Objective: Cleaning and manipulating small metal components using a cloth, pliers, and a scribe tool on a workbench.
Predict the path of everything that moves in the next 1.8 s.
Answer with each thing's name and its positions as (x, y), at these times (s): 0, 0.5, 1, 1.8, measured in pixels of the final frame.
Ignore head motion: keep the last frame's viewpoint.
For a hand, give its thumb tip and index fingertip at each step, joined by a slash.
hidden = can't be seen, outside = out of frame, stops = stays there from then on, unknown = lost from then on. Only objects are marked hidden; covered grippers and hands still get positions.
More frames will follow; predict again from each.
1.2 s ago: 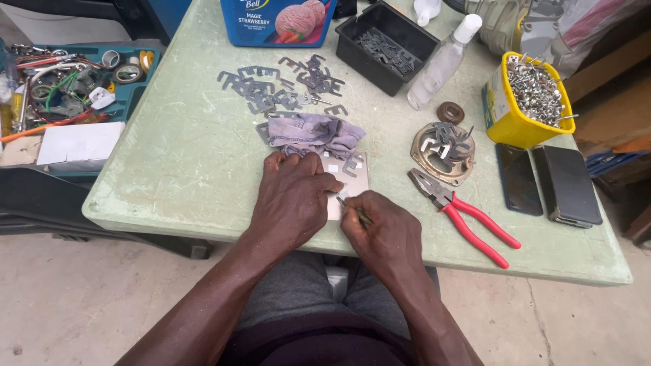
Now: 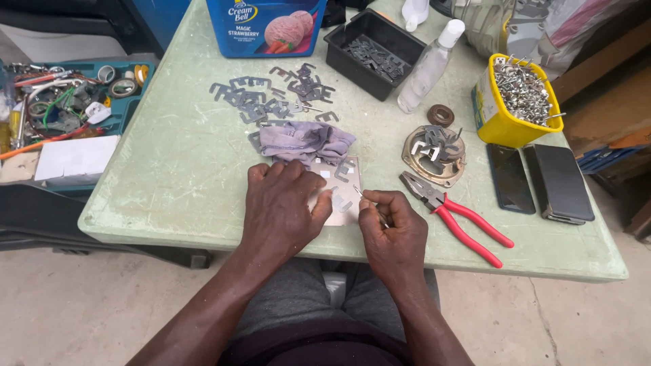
thin metal scribe tool: (373, 208) (379, 206) (362, 212) (357, 217)
left hand: (324, 194)/(322, 185) (337, 207)/(335, 196) (323, 195)/(323, 197) (322, 196)/(318, 204)
right hand: (369, 204)/(366, 195) (374, 202)/(373, 191) (356, 209)/(354, 201) (351, 212)/(348, 207)

